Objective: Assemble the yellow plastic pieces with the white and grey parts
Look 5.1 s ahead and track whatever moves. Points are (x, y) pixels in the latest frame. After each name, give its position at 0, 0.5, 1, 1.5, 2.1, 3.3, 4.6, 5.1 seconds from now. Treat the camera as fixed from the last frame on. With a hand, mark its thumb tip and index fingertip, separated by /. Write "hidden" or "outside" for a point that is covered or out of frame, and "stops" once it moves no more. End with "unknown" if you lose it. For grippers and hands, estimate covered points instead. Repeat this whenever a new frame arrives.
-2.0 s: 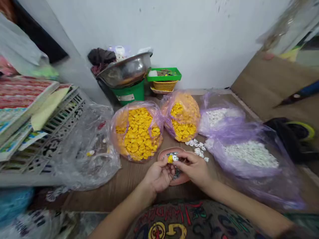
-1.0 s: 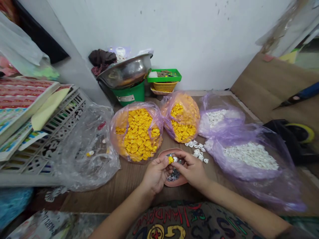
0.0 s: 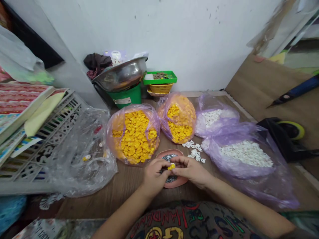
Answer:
yellow plastic piece: (171, 167) (175, 163) (175, 156) (178, 158) (189, 162) (177, 167) (175, 165) (174, 168)
white plastic piece: hidden hidden hidden hidden (228, 149) (180, 167) (180, 164) (177, 168)
left hand: (172, 170)/(172, 166) (177, 166)/(178, 159) (177, 157)/(173, 153) (182, 161)/(175, 155) (189, 163)/(184, 158) (178, 167)/(178, 163) (175, 166)/(175, 161) (174, 167)/(175, 163)
right hand: (171, 170)/(168, 163) (175, 161)/(174, 164) (195, 169)/(188, 165) (235, 143)/(232, 139) (228, 151)/(224, 146) (183, 164)/(177, 163) (177, 169)/(176, 163) (177, 170)/(169, 164)

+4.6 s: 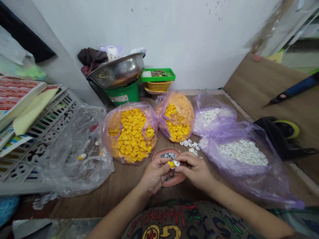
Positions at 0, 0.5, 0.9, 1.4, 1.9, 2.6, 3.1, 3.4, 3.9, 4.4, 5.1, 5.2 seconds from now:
yellow plastic piece: (171, 164) (171, 167) (171, 165) (168, 164) (82, 156) (77, 160) stops
white plastic piece: (176, 163) (174, 168) (173, 165) (170, 166) (87, 154) (80, 158) stops
yellow plastic piece: hidden hidden hidden hidden hidden hidden (151, 159) (157, 159) (162, 172) (158, 170) (162, 169) (163, 169)
left hand: (172, 165)/(171, 160) (170, 166)/(172, 163) (173, 164)/(173, 161) (169, 163)/(171, 163) (89, 155)/(88, 152) (134, 146)/(136, 143) (151, 154)/(151, 155) (154, 153)/(157, 154) (163, 168)/(165, 170) (162, 174)/(158, 167) (164, 168)/(163, 162) (166, 167)/(162, 163)
right hand: (173, 168)/(172, 162) (174, 169)/(166, 163) (172, 167)/(169, 164) (172, 165)/(169, 168) (176, 168)/(173, 167) (177, 167)/(173, 169) (167, 165)/(166, 169) (165, 161)/(161, 161) (162, 162)/(157, 164) (167, 162)/(165, 166) (164, 162)/(159, 161) (164, 162)/(158, 162)

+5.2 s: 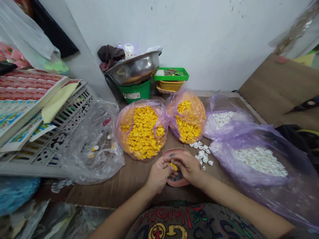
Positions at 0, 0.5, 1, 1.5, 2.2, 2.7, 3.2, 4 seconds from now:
yellow plastic piece: (174, 167) (170, 164) (167, 157) (169, 157) (170, 160) stops
left hand: (178, 165)/(173, 161) (176, 164)/(171, 155) (168, 157)/(166, 152) (173, 160)/(171, 152) (173, 161)/(170, 154) (173, 162)/(170, 156) (173, 162)/(169, 156) (175, 164)/(170, 156)
right hand: (175, 160)/(169, 159) (174, 165)/(163, 158) (183, 134)/(180, 134) (177, 156)/(172, 154) (173, 161)/(167, 155) (172, 164)/(165, 157) (171, 159)/(174, 156) (172, 163)/(171, 161)

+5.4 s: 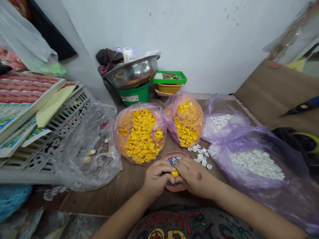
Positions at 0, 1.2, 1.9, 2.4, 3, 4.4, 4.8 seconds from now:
yellow plastic piece: (174, 174) (172, 168) (172, 173) (174, 177) (171, 170) (170, 172) (168, 167)
yellow plastic piece: (175, 173) (173, 167) (172, 172) (174, 176) (172, 170) (170, 171) (171, 165)
left hand: (175, 175)/(175, 170) (172, 169)/(169, 164) (170, 170)/(168, 169) (173, 176)/(170, 176) (169, 168)/(166, 169) (168, 164)/(167, 168) (166, 162)/(166, 162)
right hand: (173, 176)/(174, 173) (173, 171)/(167, 164) (169, 176)/(165, 170) (175, 181)/(173, 179) (167, 178)/(172, 170) (172, 166)/(164, 167) (174, 158)/(168, 159)

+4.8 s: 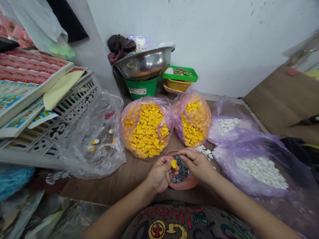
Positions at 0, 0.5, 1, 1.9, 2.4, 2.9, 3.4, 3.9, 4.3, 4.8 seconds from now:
yellow plastic piece: (173, 164) (173, 163) (173, 162) (173, 161) (172, 163) (172, 166) (175, 169) (181, 170) (182, 173) (182, 167)
yellow plastic piece: (177, 162) (178, 155) (174, 155) (174, 160) (173, 161) (173, 164) (176, 168) (182, 168) (182, 171) (183, 166)
left hand: (173, 159)/(171, 159) (172, 159)/(171, 159) (173, 159)/(171, 157) (174, 161)/(172, 157) (175, 164)/(174, 155) (173, 174)/(171, 160) (176, 173)/(173, 165) (183, 173)/(178, 162) (189, 187)/(186, 156) (188, 177)/(186, 154)
right hand: (180, 156)/(174, 156) (179, 157)/(176, 151) (175, 158)/(175, 155) (176, 162)/(172, 160) (177, 163)/(171, 160) (176, 169)/(170, 163) (177, 172)/(173, 167) (179, 175)/(177, 168) (184, 175)/(172, 172) (183, 168)/(177, 165)

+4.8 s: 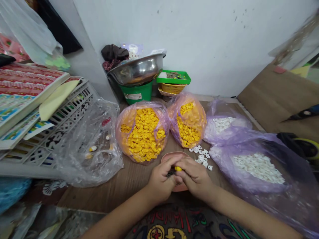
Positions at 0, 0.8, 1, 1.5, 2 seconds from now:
yellow plastic piece: (178, 169) (172, 164) (175, 167) (190, 177) (227, 192)
yellow plastic piece: (178, 169) (172, 163) (176, 166) (190, 176) (227, 190)
white plastic piece: hidden (193, 149) (191, 156) (198, 176) (230, 168)
left hand: (183, 179)/(181, 157) (178, 166)/(173, 159) (183, 171)/(176, 162) (198, 182)/(188, 170) (219, 162)/(212, 157)
right hand: (178, 171)/(172, 168) (190, 147)/(188, 146) (189, 158)/(187, 152) (200, 182)/(195, 170) (229, 171)/(224, 163)

